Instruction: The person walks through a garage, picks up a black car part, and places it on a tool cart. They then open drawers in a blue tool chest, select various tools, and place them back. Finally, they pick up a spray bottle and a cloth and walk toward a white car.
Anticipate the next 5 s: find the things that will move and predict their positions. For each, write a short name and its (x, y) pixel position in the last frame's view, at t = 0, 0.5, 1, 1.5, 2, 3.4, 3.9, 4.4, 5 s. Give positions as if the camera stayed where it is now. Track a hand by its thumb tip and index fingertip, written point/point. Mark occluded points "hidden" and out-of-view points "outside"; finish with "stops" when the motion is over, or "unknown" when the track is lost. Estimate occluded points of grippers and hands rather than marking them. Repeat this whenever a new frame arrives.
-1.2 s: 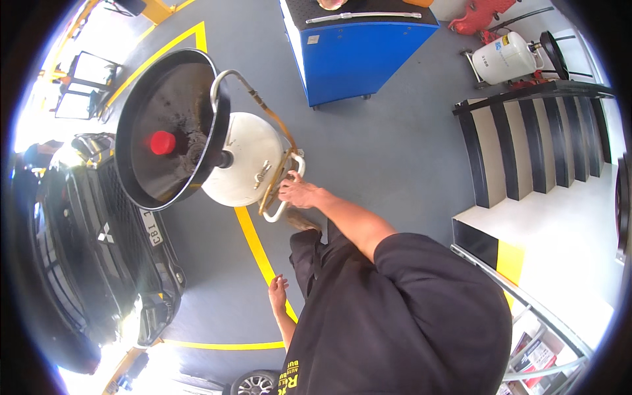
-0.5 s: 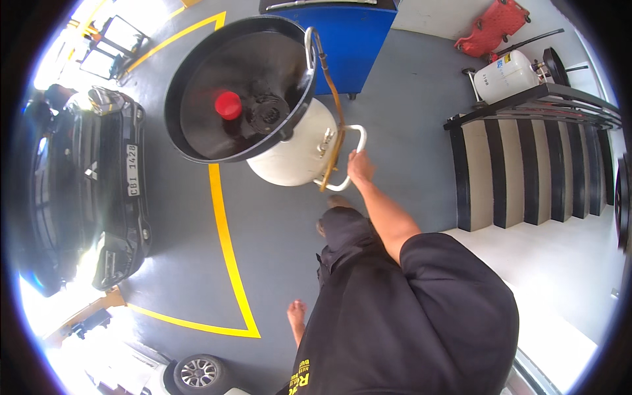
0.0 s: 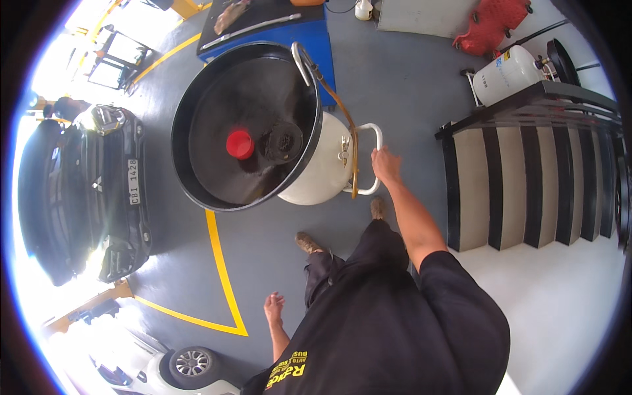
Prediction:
white wheeled oil drainer with black basin: (272, 138) (331, 119) (364, 106) (383, 78) (445, 57) hidden hidden hidden hidden
left hand: (273, 294)/(278, 291) (337, 289)/(334, 287) (330, 234)/(331, 236) (395, 241)/(392, 243) (411, 242)/(409, 242) (226, 186)/(230, 188) (194, 176)/(201, 182) (129, 112)/(133, 114) (135, 106)/(138, 109)
right hand: (376, 149)/(382, 152) (428, 127)/(429, 128) (453, 93)/(450, 93) (449, 55)/(451, 59) (477, 61)/(480, 65) (234, 136)/(246, 129) (212, 87)/(218, 87) (190, 67)/(191, 69) (153, 41)/(153, 42)

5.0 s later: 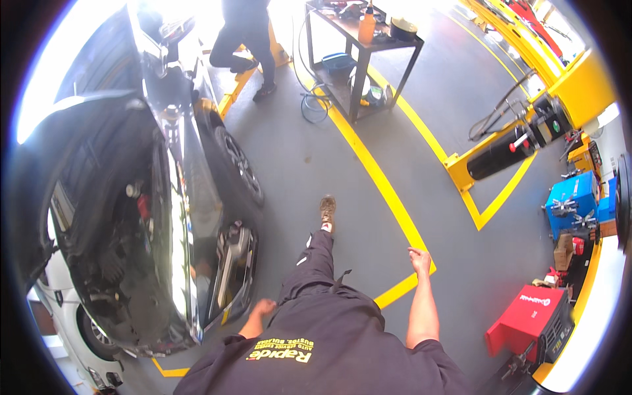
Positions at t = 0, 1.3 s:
left hand: (277, 302)/(275, 304) (277, 89)/(279, 95)
right hand: (411, 253)/(410, 248) (358, 18)/(364, 16)

